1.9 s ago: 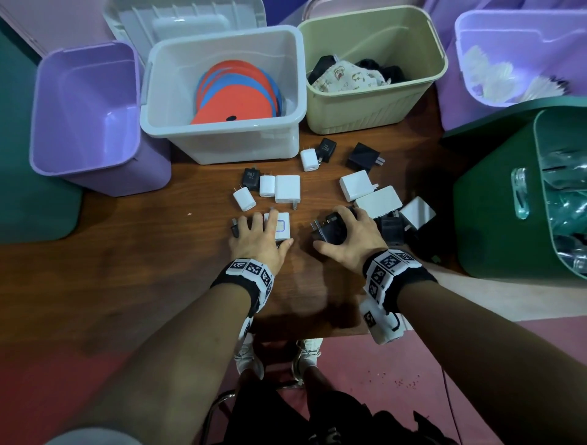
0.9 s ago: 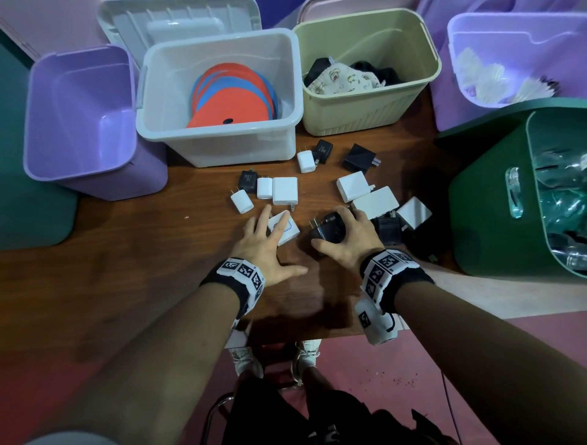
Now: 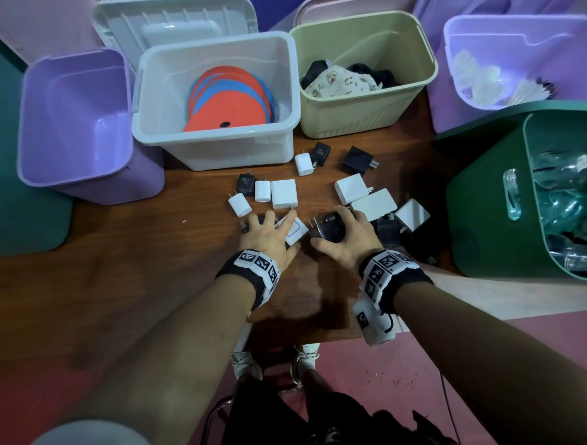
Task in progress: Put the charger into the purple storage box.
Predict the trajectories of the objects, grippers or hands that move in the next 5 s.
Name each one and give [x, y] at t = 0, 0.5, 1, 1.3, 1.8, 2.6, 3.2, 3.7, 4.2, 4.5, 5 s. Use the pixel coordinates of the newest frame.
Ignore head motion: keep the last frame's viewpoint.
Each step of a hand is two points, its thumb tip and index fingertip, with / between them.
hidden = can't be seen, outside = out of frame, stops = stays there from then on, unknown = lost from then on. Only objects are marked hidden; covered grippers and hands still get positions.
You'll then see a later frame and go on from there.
white and black chargers bunch: [293, 230] [288, 225] [281, 229] [277, 232] [288, 229] [295, 227] [291, 223] [271, 192] [38, 94] outside [57, 82]
black chargers bunch: [328, 227] [328, 221] [323, 220] [318, 222] [336, 223] [333, 216] [337, 214] [331, 180] [203, 55] [98, 30] [135, 39]
left hand: [300, 242]/[291, 206] [292, 235]/[286, 206] [270, 310]/[282, 234] [264, 301]/[271, 229] [287, 284]/[297, 223] [296, 267]/[304, 216] [301, 248]/[300, 205] [284, 211]/[263, 158] [113, 111]/[30, 44] [45, 91]/outside [93, 82]/[61, 78]
right hand: [311, 239]/[333, 208] [310, 232]/[331, 203] [302, 233]/[327, 204] [295, 235]/[320, 206] [313, 230]/[342, 205] [313, 222]/[337, 198] [317, 221]/[341, 197] [309, 190]/[337, 159] [142, 67]/[193, 30] [18, 33]/[93, 3] [70, 27]/[127, 23]

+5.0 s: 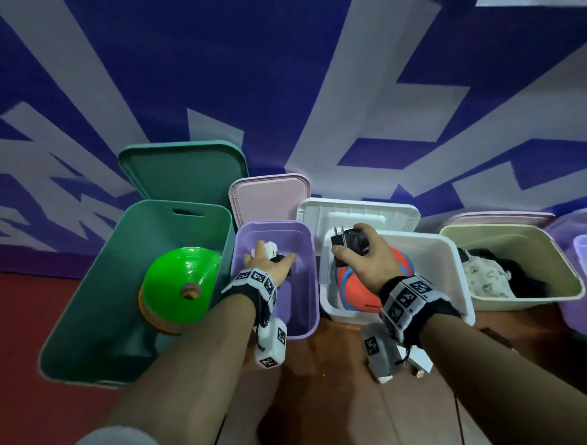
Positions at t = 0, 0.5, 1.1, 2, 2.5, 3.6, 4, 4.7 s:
white and black chargers bunch: [271, 252] [283, 267] [278, 269] stops
black chargers bunch: [349, 242] [343, 248] [285, 260] [280, 301] stops
small white and black chargers bunch: [383, 352] [383, 352] [383, 352] [383, 352] [383, 352] [383, 352] [378, 349] [365, 350]
left hand: [294, 254]/[261, 239] [290, 251]/[257, 247] [238, 214]/[244, 226] [235, 226]/[238, 238] [402, 297]/[388, 296] [409, 377]/[399, 338] [399, 366]/[383, 341] [385, 363]/[370, 341]
right hand: [333, 248]/[346, 231] [327, 249]/[339, 237] [266, 265]/[288, 247] [268, 260]/[288, 247] [415, 288]/[415, 280] [432, 359]/[446, 326] [427, 337]/[429, 329] [410, 366]/[427, 338]

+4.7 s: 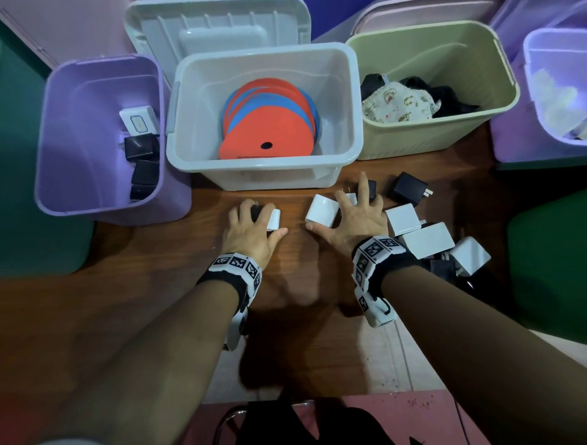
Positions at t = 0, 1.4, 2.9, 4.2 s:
small white and black chargers bunch: [265, 217] [266, 218] [268, 226] [34, 62]
square white charger with small chargers bunch: [328, 208] [329, 226] [330, 223] [176, 19]
left hand: [283, 226]/[270, 207] [283, 228]/[268, 208] [286, 235]/[270, 215] [52, 60]/[46, 54]
right hand: [307, 224]/[336, 194] [312, 239]/[336, 225] [317, 238]/[340, 212] [95, 34]/[174, 17]

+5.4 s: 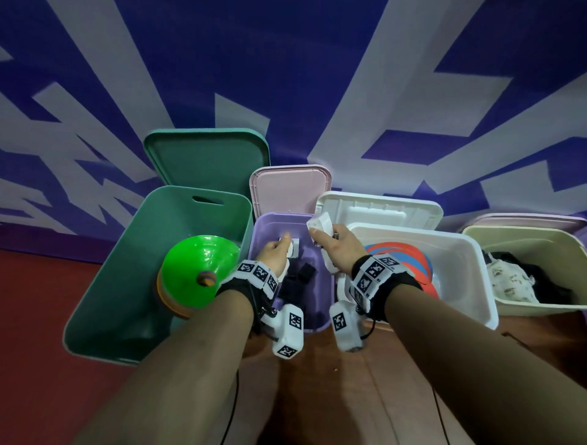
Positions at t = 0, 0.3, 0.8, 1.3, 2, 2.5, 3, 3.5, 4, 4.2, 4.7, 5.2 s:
small white and black chargers bunch: [289, 250] [292, 259] [289, 279] [287, 299] stops
square white charger with small chargers bunch: [320, 226] [319, 230] [294, 244] [284, 253] [270, 265] stops
white multi-port charger and white charger bunch: [533, 402] [533, 402] [533, 402] [533, 402] [533, 402] [533, 402] [546, 409] [501, 380] [497, 378] [488, 376] [477, 370] [479, 377]
large black chargers bunch: outside outside outside outside outside outside outside [553, 437] [553, 433] [545, 425] [539, 421] [539, 420]
white square charger: outside outside outside outside outside outside [583, 433] [564, 409] [557, 404] [531, 381] stops
left hand: [290, 229]/[293, 243] [288, 231]/[291, 248] [259, 203]/[268, 215] [279, 207]/[281, 213] outside/[576, 314] outside/[563, 383] outside/[554, 410] [510, 404]/[500, 374] [506, 402]/[489, 361] [495, 396]/[476, 361] [493, 395]/[460, 356] [495, 404]/[463, 368]
right hand: [314, 229]/[319, 239] [309, 231]/[315, 242] [281, 251]/[300, 243] [324, 233]/[333, 220] outside outside outside outside/[552, 402] [535, 444]/[561, 397] [525, 428]/[547, 387] [513, 422]/[556, 390] [524, 428]/[550, 402]

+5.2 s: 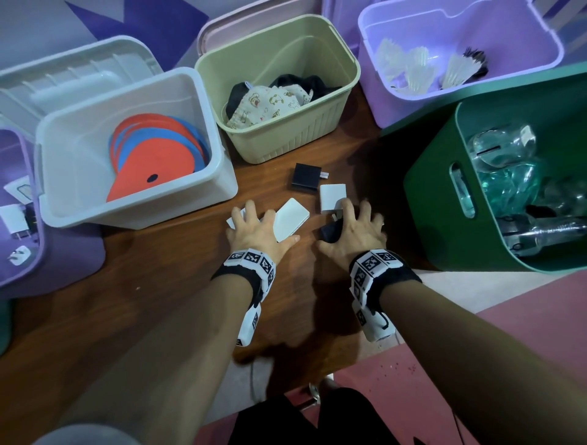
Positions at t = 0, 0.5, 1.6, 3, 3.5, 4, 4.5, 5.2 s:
white multi-port charger and white charger bunch: [286, 219] [278, 217] outside outside [15, 160] [17, 221] stops
large black chargers bunch: [332, 229] [328, 224] outside outside [1, 140] outside [44, 224] [44, 224]
left hand: [297, 236]/[271, 218] [288, 230]/[262, 223] outside outside outside outside outside [288, 163]/[272, 149]
right hand: [320, 244]/[340, 208] [311, 235]/[327, 212] outside outside outside outside outside [333, 133]/[334, 146]

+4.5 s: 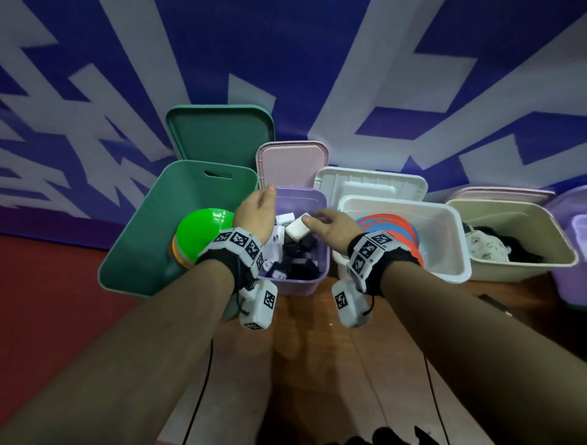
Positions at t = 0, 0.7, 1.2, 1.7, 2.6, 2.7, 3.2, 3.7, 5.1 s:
black square charger: [494, 305] [494, 305] [494, 305] [483, 314] [534, 259] [529, 240] [363, 170] [275, 186] hidden
white square charger: [499, 334] [499, 334] [494, 334] [487, 327] [564, 259] [561, 235] [417, 158] [320, 184] hidden
left hand: [271, 182]/[277, 200] [542, 308]/[514, 288] [496, 324]/[503, 302] [487, 326]/[479, 305] [566, 261]/[520, 251] [552, 238]/[514, 221] [373, 165]/[352, 151] [272, 171]/[269, 172] [169, 109]/[156, 109]
right hand: [302, 218]/[311, 216] [584, 304]/[565, 308] [523, 332]/[526, 326] [493, 328]/[505, 326] outside/[581, 252] outside [434, 173]/[436, 140] [317, 192]/[327, 174] [233, 126]/[254, 115]

